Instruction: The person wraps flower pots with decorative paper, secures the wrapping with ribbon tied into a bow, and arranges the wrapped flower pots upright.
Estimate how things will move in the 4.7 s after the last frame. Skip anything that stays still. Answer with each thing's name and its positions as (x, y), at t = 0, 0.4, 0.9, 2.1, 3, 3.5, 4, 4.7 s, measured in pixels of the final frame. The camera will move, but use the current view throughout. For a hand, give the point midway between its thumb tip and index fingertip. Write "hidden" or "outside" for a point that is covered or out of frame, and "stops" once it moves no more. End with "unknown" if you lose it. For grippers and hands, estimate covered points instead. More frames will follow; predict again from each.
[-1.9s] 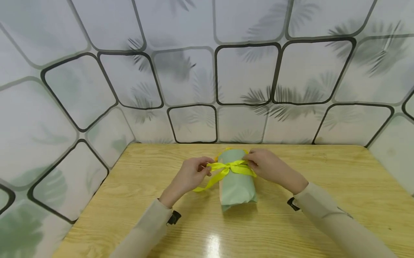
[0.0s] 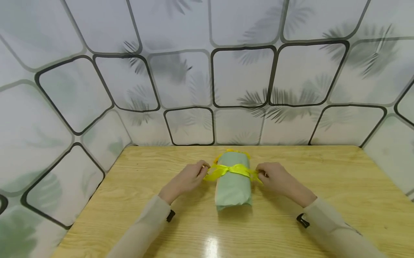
yellow flower pot wrapped in green paper: (233, 180) (233, 180) (233, 180) (234, 179) (233, 154) (233, 151) (232, 156) (232, 158)
left hand: (209, 168) (210, 171) (218, 182) (221, 180) (223, 161) (222, 159) (221, 165) (221, 170)
right hand: (257, 174) (246, 175) (247, 182) (244, 181) (242, 161) (242, 155) (241, 162) (240, 166)

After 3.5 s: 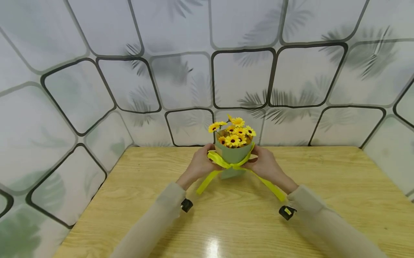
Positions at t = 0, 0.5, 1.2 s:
yellow ribbon: (232, 166) (231, 172) (230, 174)
left hand: (223, 159) (222, 165) (222, 170)
right hand: (242, 155) (241, 162) (240, 167)

